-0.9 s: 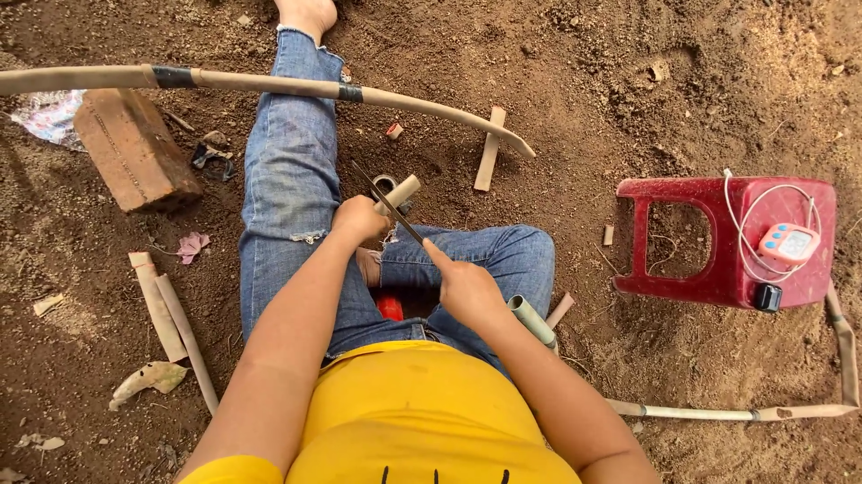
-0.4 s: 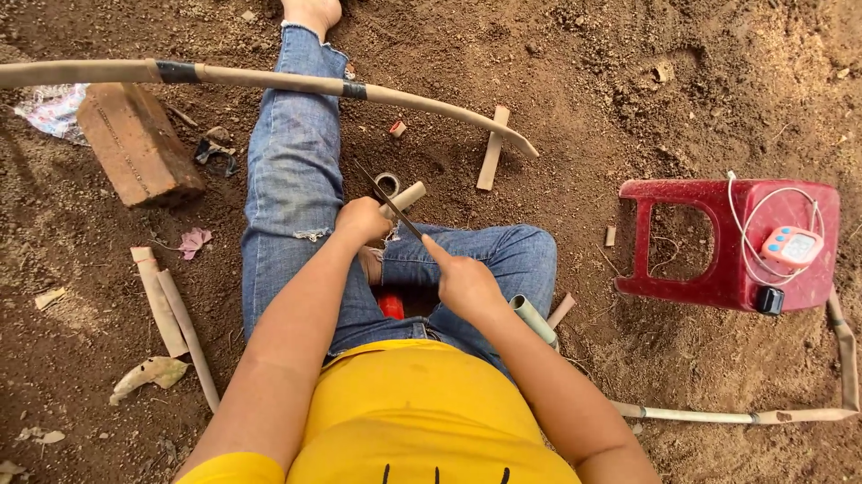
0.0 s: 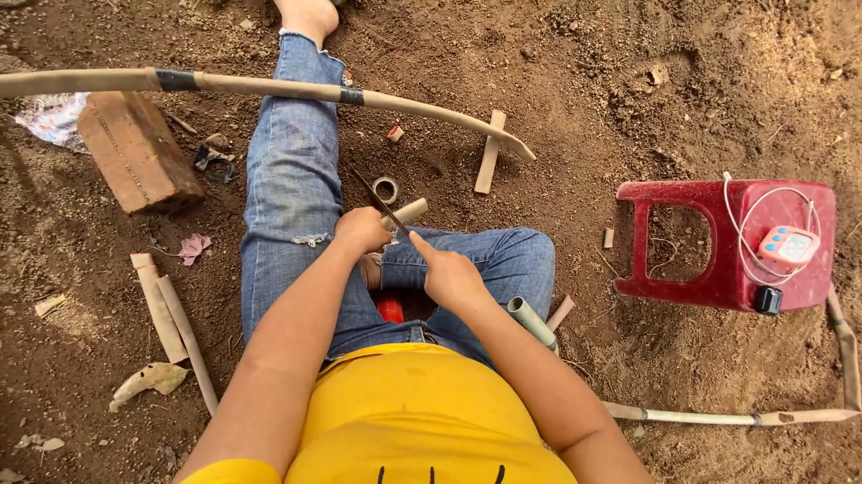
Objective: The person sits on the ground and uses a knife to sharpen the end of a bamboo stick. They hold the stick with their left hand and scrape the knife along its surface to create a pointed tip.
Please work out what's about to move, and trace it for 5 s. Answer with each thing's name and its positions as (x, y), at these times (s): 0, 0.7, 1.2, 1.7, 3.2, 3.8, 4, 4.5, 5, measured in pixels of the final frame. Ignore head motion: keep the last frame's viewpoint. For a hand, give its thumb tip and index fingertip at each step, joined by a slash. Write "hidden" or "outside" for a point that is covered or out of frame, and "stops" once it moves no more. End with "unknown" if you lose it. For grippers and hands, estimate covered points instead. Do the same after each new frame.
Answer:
knife with thin dark blade: (384, 206) (394, 223) (391, 220) (385, 216) (378, 209) (378, 205) (393, 221) (394, 227) (388, 228)
left hand: (388, 233)/(373, 231) (381, 233)/(369, 231) (381, 236)/(371, 232) (382, 237)/(368, 232) (379, 231)/(367, 228) (381, 231)/(369, 226) (382, 225)/(370, 223) (375, 233)/(361, 226) (371, 242)/(363, 238)
right hand: (439, 266)/(417, 234) (449, 284)/(424, 248) (446, 281)/(421, 244) (442, 276)/(419, 241) (433, 267)/(411, 235) (432, 263)/(410, 231) (448, 285)/(425, 251) (450, 288)/(427, 254) (439, 295)/(418, 258)

